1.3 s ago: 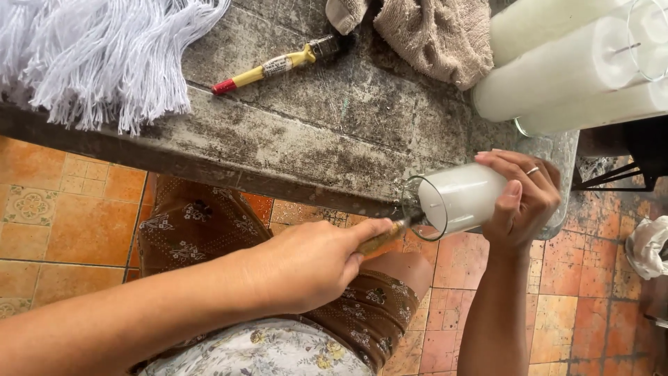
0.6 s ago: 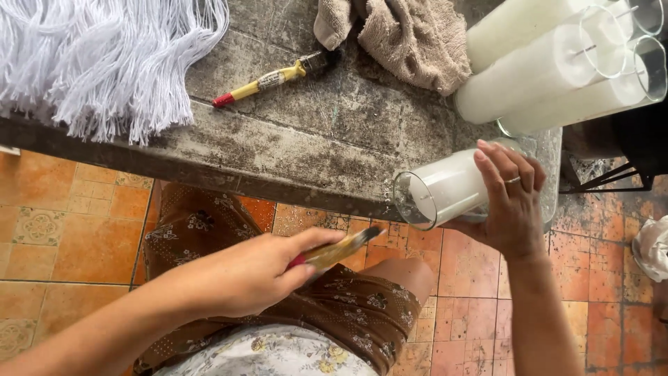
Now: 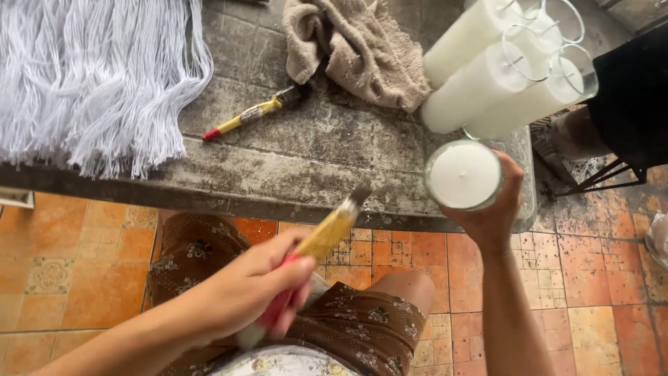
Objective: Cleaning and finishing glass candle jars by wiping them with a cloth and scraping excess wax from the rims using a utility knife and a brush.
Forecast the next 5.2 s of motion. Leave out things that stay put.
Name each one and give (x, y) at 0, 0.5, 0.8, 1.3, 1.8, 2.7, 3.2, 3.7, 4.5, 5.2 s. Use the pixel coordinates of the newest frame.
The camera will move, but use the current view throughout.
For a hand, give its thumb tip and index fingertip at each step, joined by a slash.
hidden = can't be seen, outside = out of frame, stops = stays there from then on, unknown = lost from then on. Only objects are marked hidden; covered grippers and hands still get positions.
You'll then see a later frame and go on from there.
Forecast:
glass jar with white candle: (466, 178) (495, 176) (499, 180) (494, 180) (485, 221) (495, 220) (484, 222) (506, 226) (518, 229) (481, 215)
red utility knife with yellow tape: (308, 261) (339, 155) stops
yellow brush with red tip: (256, 112) (267, 106) (284, 137) (338, 204) (393, 281) (388, 249) (372, 233) (340, 237) (353, 296) (404, 238)
left hand: (314, 262)/(318, 251) (262, 127)/(249, 102) (273, 151)/(276, 138) (342, 209)/(343, 209) (406, 287)/(410, 285) (391, 257)/(388, 258) (386, 234)/(381, 244) (355, 249)/(355, 247) (353, 297)/(352, 301) (413, 242)/(400, 246)
right hand: (436, 200)/(495, 159) (456, 186)/(502, 167) (454, 190)/(504, 167) (441, 196)/(486, 169) (453, 228)/(516, 201) (473, 209)/(488, 202) (466, 213)/(476, 224) (483, 215)/(511, 226) (481, 217)/(555, 212) (468, 212)/(507, 193)

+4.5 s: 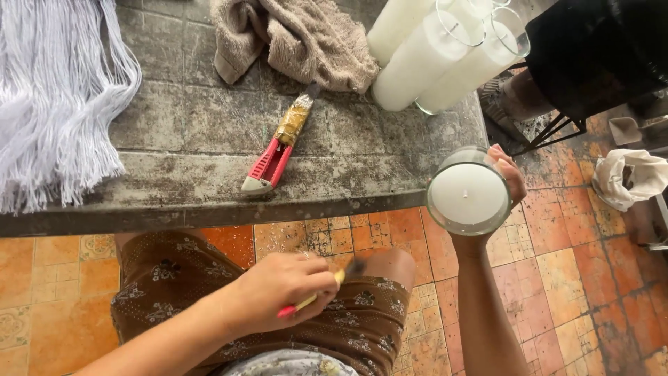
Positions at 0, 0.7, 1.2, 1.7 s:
glass jar with white candle: (470, 192) (435, 184) (449, 181) (447, 186)
yellow brush with red tip: (324, 286) (359, 218) (344, 240) (337, 242)
left hand: (322, 287)/(321, 291) (365, 223)/(353, 228) (354, 241)/(348, 243) (350, 233)/(337, 239)
right hand: (435, 186)/(499, 171) (424, 183)/(455, 159) (433, 167)/(458, 171) (442, 171)/(466, 168)

